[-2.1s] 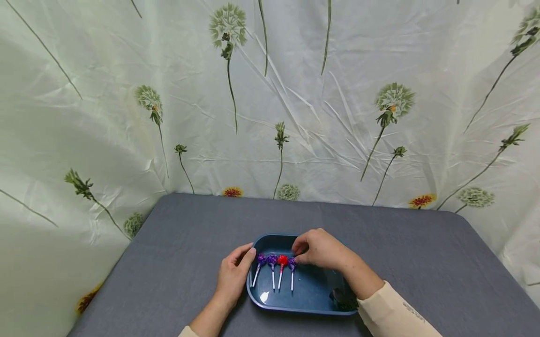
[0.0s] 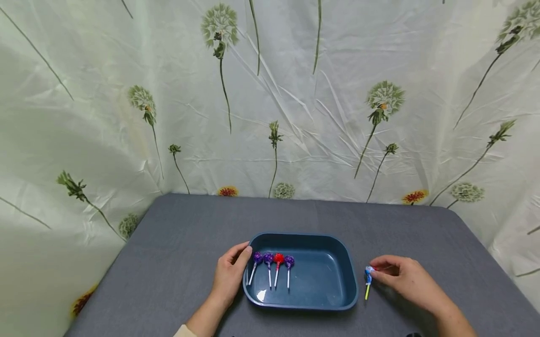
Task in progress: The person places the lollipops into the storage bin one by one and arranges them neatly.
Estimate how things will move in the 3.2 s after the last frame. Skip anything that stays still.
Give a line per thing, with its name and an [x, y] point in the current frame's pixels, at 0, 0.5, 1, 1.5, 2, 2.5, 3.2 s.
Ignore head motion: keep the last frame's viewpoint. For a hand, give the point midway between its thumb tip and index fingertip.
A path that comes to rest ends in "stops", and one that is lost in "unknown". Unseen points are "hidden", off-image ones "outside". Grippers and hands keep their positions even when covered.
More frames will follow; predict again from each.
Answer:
blue lollipop with yellow stick: [368, 279] [362, 249] [319, 233] [298, 245] [298, 261] [299, 265] [300, 270]
right hand: [368, 273] [362, 240] [320, 227] [298, 239] [296, 256] [296, 261] [298, 265]

